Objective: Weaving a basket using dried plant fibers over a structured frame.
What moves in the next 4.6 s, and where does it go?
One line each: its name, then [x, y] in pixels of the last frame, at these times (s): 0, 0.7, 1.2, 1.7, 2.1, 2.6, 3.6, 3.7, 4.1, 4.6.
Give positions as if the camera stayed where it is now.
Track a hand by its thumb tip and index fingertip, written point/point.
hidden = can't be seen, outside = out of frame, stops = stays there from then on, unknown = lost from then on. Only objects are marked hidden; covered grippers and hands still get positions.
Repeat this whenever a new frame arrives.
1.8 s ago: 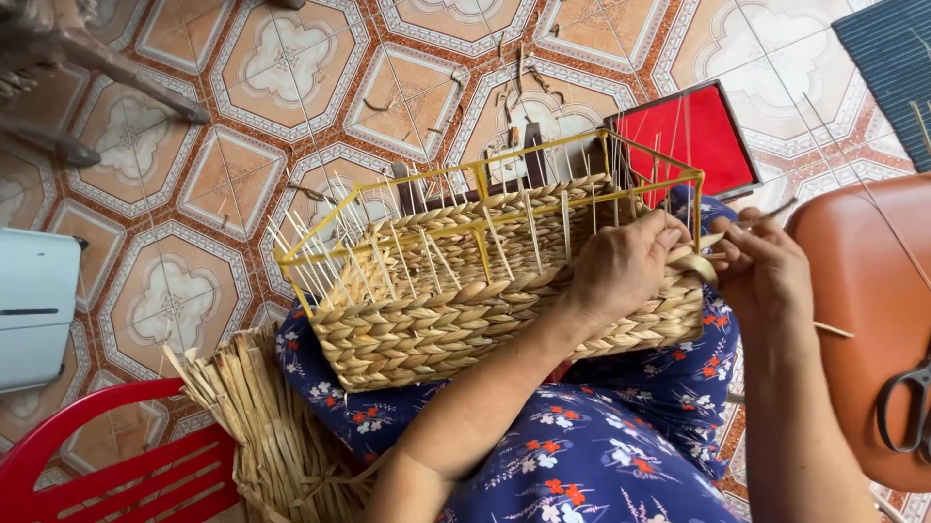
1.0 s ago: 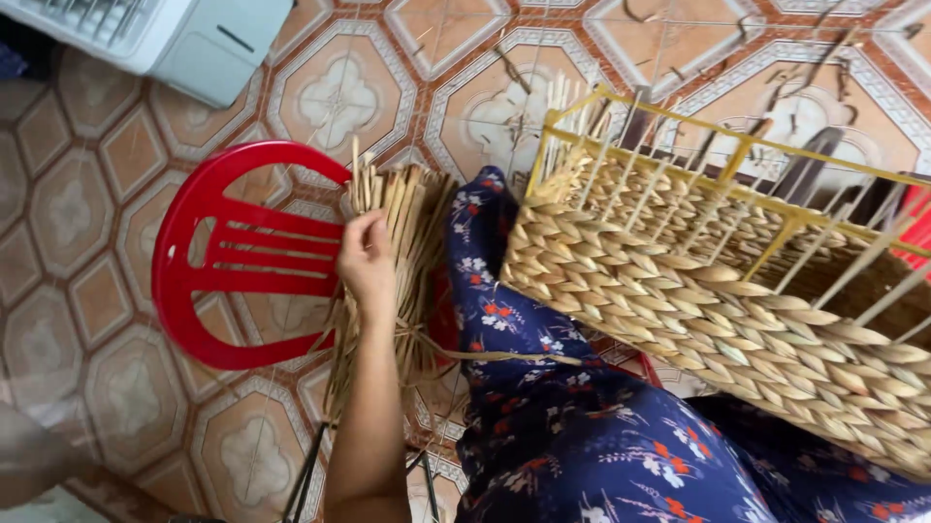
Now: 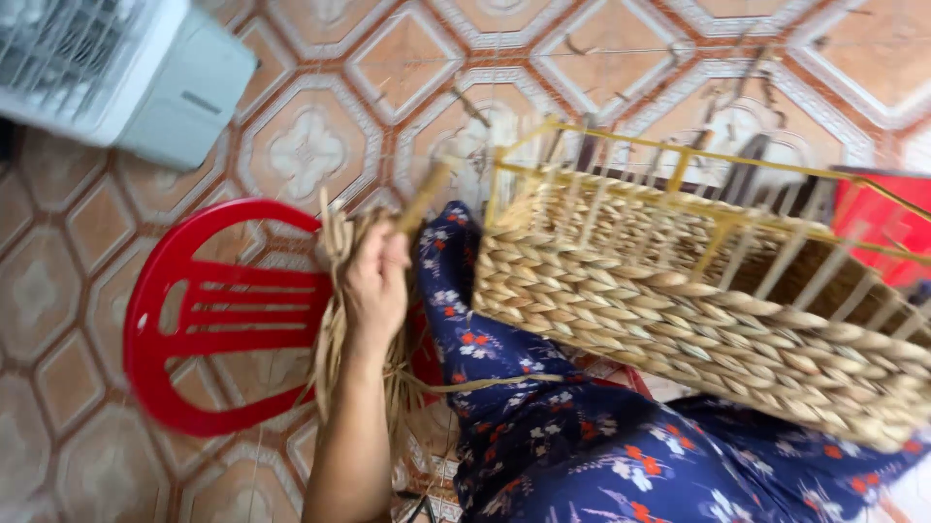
woven basket with yellow wire frame: hidden [669, 270] [654, 274] [657, 274] [659, 270] [648, 271] [811, 235] [743, 263] [699, 290] [719, 319]
long dried fiber strand: [415, 211] [770, 343] outside outside outside outside [904, 364] [675, 347] [549, 348] [599, 410]
shorter tapered dried fiber strand: hidden outside outside outside outside outside outside [764, 125] [725, 251] [701, 382]
left hand: [401, 244]/[399, 231] [875, 351]/[879, 339] [890, 316]/[857, 321] [876, 316]/[867, 334] [890, 327]/[882, 335] [909, 339]/[865, 350] [605, 200]/[571, 233] [558, 233]/[532, 256] [518, 287]/[502, 244] [535, 300]/[534, 286]

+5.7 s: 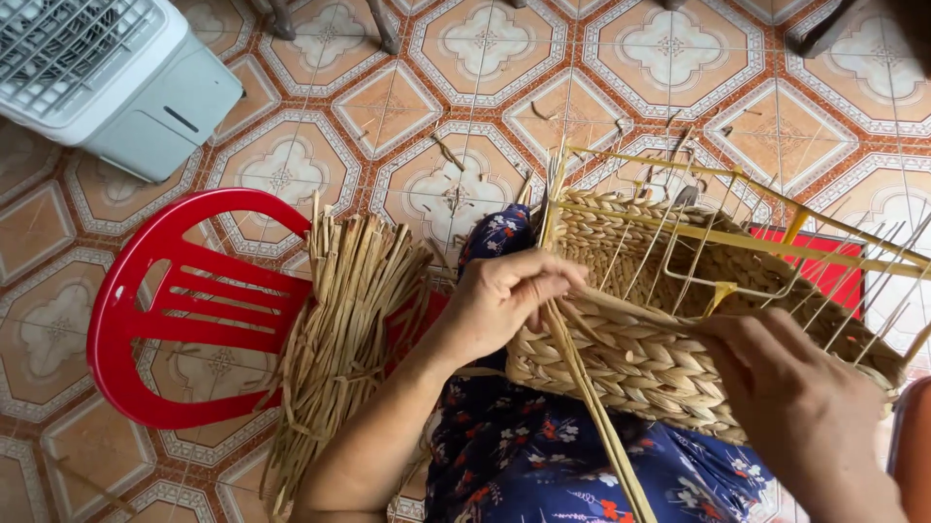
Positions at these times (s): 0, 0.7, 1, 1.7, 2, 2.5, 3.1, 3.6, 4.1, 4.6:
woven basket with yellow wire frame: [698, 312] [710, 315] [712, 314] [714, 333] [716, 336] [713, 329] [717, 329] [708, 329] [717, 325] [705, 320]
long dried fiber strand: [599, 414] [753, 402] [764, 275] [802, 303] [800, 349] [779, 392] [916, 466] [680, 411] [688, 416] [669, 450]
shorter tapered dried fiber strand: [662, 320] [638, 312] [599, 274] [654, 411] [656, 431] [638, 394] [711, 328] [722, 317] [780, 379] [715, 359]
left hand: [569, 288]/[579, 281] [594, 333]/[604, 310] [584, 308]/[576, 291] [603, 308]/[596, 306] [608, 323]/[624, 308] [582, 307]/[578, 279] [611, 322]/[606, 314] [615, 320]/[609, 316] [620, 323]/[630, 322] [613, 313]/[613, 297]
right hand: [700, 346]/[708, 326] [650, 355]/[658, 318] [658, 339]/[641, 300] [648, 330]/[643, 272] [656, 332]/[649, 316] [672, 429]/[655, 396] [737, 342]/[692, 306] [681, 351]/[666, 310] [727, 350]/[703, 328] [662, 449]/[662, 410]

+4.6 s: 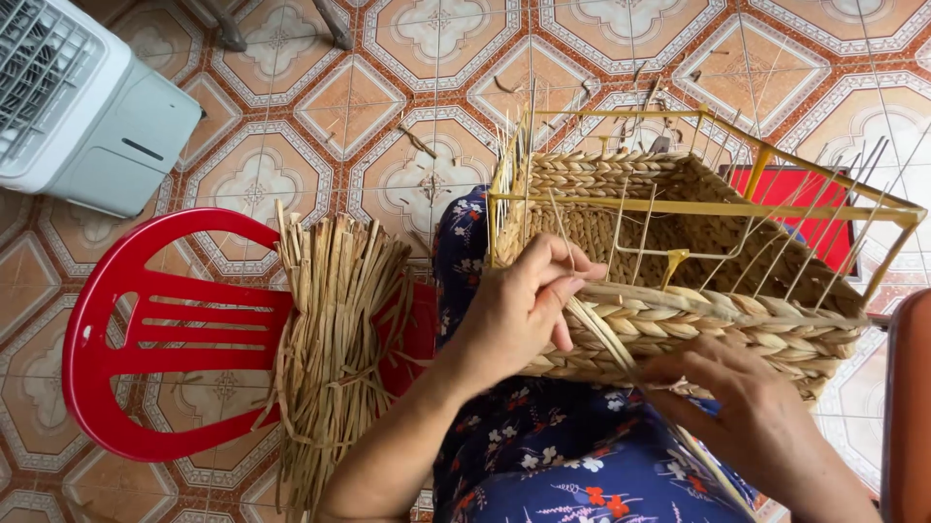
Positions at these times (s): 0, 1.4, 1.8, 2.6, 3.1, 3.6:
woven basket with yellow wire frame: [669, 264] [678, 271] [686, 272] [688, 275] [682, 271] [684, 265]
long dried fiber strand: [655, 400] [786, 311] [788, 337] [812, 334] [859, 388] [736, 360]
shorter tapered dried fiber strand: [684, 302] [675, 416] [674, 405] hidden hidden [687, 288]
left hand: [577, 272]/[576, 257] [613, 284]/[617, 279] [610, 286]/[626, 275] [644, 315]/[650, 299] [628, 281]/[619, 278] [637, 271]/[655, 269]
right hand: [652, 399]/[648, 361] [688, 312]/[665, 274] [738, 322]/[718, 302] [742, 318]/[731, 275] [680, 311]/[664, 286] [734, 304]/[751, 291]

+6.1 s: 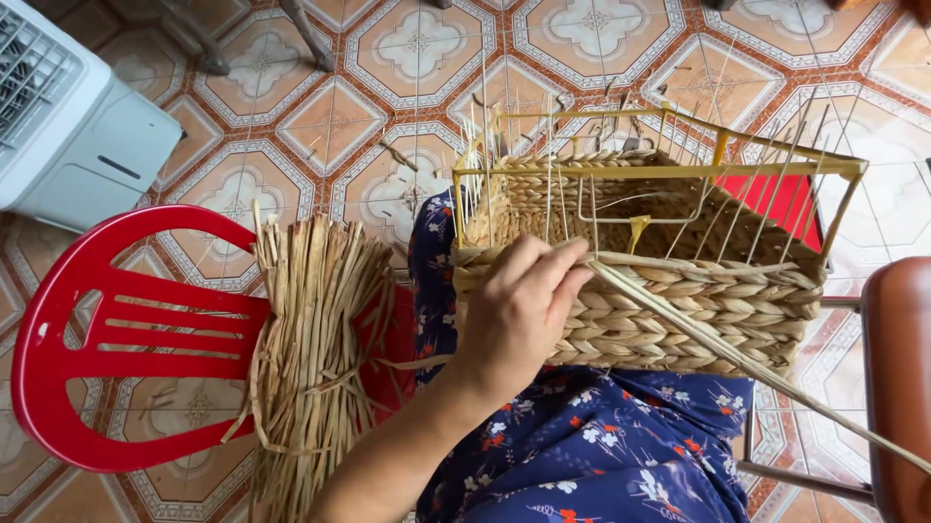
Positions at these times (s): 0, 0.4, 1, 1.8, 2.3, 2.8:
woven basket with yellow wire frame: [637, 250] [647, 241] [646, 234] [653, 236] stops
long dried fiber strand: [742, 363] [740, 351] [859, 390] [907, 372] [788, 107] [459, 99]
shorter tapered dried fiber strand: [684, 266] [719, 271] [832, 307] hidden hidden hidden
left hand: [589, 274]/[584, 247] [605, 259]/[602, 246] [591, 290]/[580, 286] [629, 268]/[626, 241] [625, 283]/[607, 258] [634, 243]/[624, 240]

